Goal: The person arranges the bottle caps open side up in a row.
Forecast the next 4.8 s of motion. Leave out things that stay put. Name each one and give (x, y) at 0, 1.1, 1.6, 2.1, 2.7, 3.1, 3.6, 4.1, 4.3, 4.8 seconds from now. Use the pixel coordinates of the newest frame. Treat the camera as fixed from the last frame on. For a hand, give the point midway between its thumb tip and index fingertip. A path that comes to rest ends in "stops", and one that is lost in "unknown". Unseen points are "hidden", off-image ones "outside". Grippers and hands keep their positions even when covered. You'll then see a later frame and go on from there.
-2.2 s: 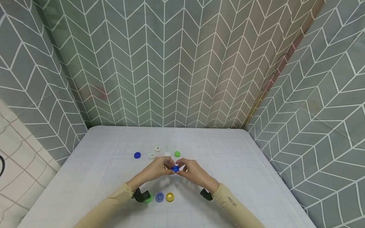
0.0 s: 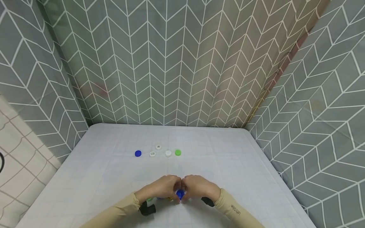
white bottle cap with green print: (152, 154) (152, 154) (152, 154) (152, 154) (151, 155) (152, 156) (153, 158) (157, 158) (158, 160) (162, 163)
left hand: (179, 198) (166, 176) (152, 163) (146, 156) (147, 157) (150, 159) (151, 161) (154, 163) (155, 164) (160, 166)
right hand: (182, 199) (167, 172) (157, 163) (152, 159) (152, 158) (153, 158) (153, 160) (157, 161) (158, 163) (161, 164)

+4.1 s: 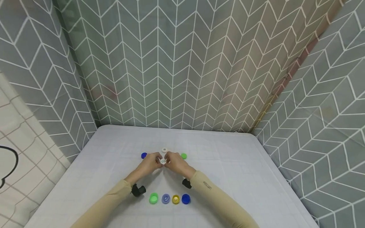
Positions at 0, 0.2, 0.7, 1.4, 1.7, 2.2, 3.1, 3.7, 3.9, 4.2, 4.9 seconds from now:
white bottle cap with green print: (163, 161) (164, 163) (168, 165) (174, 168) (176, 168) (178, 169) (178, 170) (184, 171) (188, 173) (195, 177) (198, 193)
left hand: (160, 165) (161, 166) (166, 169) (173, 171) (174, 171) (175, 170) (177, 172) (182, 175) (187, 177) (192, 181) (196, 198)
right hand: (163, 164) (164, 165) (167, 167) (174, 170) (175, 171) (176, 172) (178, 174) (184, 173) (187, 176) (194, 181) (198, 197)

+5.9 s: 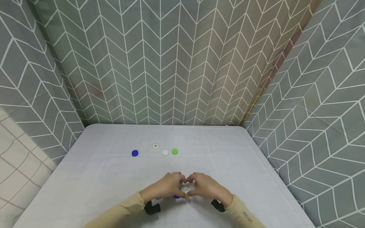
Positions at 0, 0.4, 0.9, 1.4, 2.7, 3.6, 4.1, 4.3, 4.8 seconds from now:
plain white bottle cap: (165, 152) (165, 152) (165, 152) (165, 152) (165, 154) (168, 157) (172, 162) (173, 162) (176, 163)
left hand: (185, 193) (170, 171) (160, 161) (159, 157) (162, 157) (166, 161) (170, 166) stops
right hand: (186, 191) (177, 169) (167, 157) (165, 154) (165, 156) (167, 160) (171, 165) (173, 166) (175, 166)

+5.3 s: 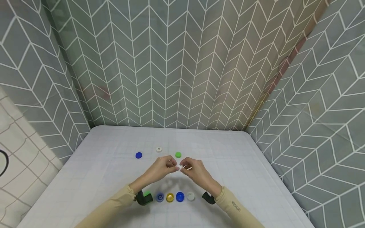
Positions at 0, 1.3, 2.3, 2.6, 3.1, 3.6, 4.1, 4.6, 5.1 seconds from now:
plain white bottle cap: (180, 167) (199, 182) (201, 194) stops
left hand: (177, 169) (196, 187) (200, 199) (199, 199) (187, 184) (174, 165) (174, 158) stops
right hand: (179, 169) (198, 186) (202, 199) (199, 195) (191, 179) (183, 165) (178, 159) stops

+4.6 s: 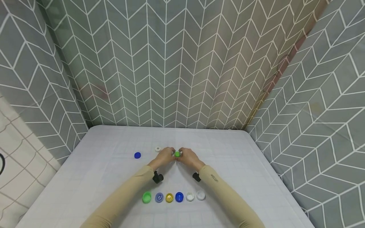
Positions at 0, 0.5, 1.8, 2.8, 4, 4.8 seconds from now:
small lime green bottle cap: (177, 154) (177, 155) (177, 161) (181, 167) (185, 169) (210, 176)
left hand: (174, 156) (175, 158) (175, 165) (178, 170) (183, 174) (207, 180)
right hand: (176, 157) (176, 157) (176, 164) (179, 170) (185, 172) (209, 180)

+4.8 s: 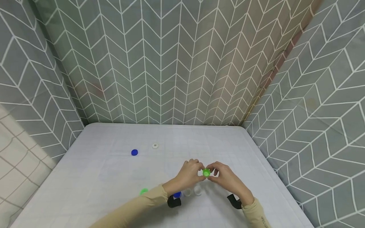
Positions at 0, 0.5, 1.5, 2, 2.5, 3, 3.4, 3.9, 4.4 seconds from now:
small lime green bottle cap: (206, 172) (209, 185) (205, 190) stops
left hand: (204, 176) (206, 190) (205, 195) (193, 192) (173, 186) (150, 177) (133, 164) (127, 157) (129, 155)
right hand: (206, 176) (209, 189) (202, 192) (191, 190) (172, 184) (150, 176) (139, 168) (133, 159) (133, 159)

